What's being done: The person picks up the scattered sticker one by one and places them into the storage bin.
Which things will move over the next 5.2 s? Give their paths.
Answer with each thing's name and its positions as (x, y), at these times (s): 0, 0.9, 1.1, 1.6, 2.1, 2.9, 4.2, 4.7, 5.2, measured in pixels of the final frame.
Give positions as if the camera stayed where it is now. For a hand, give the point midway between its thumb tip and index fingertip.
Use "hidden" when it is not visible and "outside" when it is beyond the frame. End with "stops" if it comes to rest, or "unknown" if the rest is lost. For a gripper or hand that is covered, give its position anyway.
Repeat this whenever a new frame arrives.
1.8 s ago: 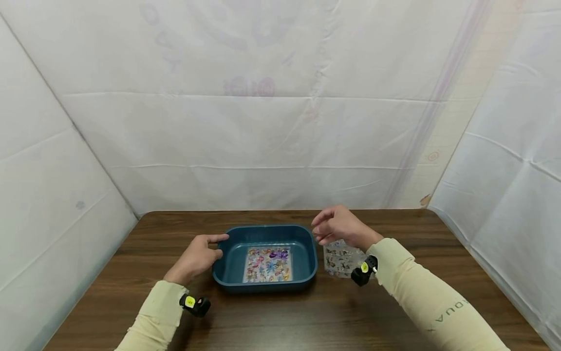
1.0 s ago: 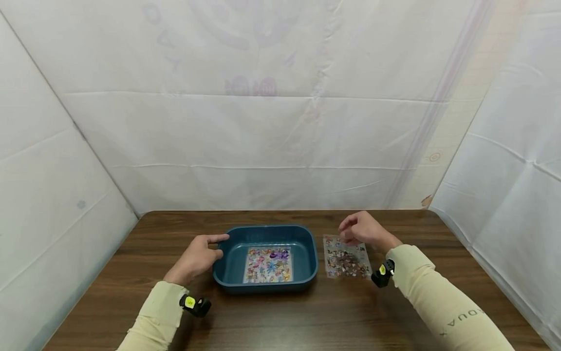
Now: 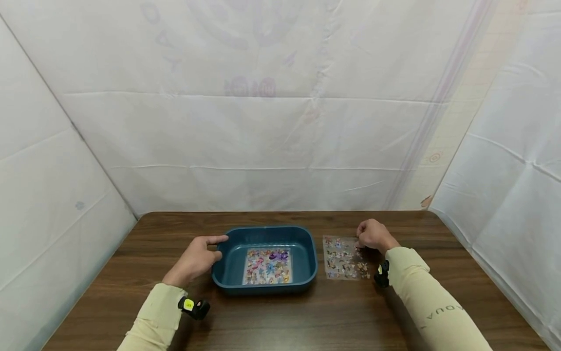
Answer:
clear sticker sheet with small colorful figures: (346, 257) (350, 251) (351, 250) (352, 248) (352, 246) (350, 244) (320, 246) (298, 249) (278, 255)
right hand: (352, 243) (354, 238) (355, 234) (357, 233) (357, 233) (352, 229) (324, 226) (304, 227) (284, 230)

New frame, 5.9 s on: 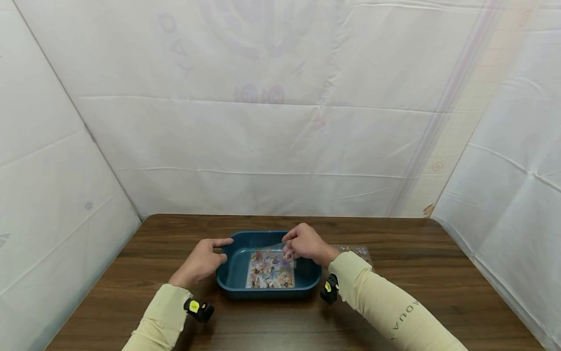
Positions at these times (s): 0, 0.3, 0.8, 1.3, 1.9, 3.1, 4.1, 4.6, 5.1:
right hand: (277, 243) (277, 246) (274, 245) (283, 249) (283, 251) (286, 254) (288, 252) (282, 247) (293, 242)

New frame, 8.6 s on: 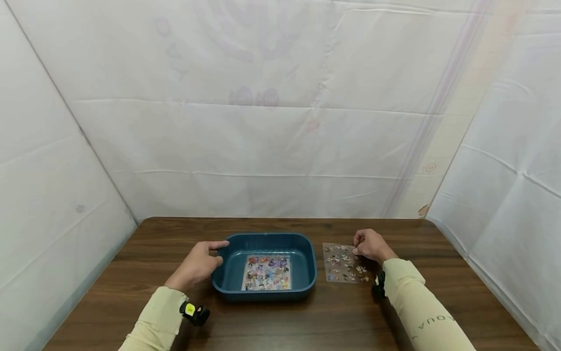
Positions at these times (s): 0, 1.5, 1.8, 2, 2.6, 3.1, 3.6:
clear sticker sheet with pale cartoon figures: (346, 262) (347, 261) (349, 260) (348, 259) (345, 253) (336, 252) (325, 253)
right hand: (348, 251) (349, 247) (349, 245) (349, 243) (347, 236) (339, 235) (328, 234)

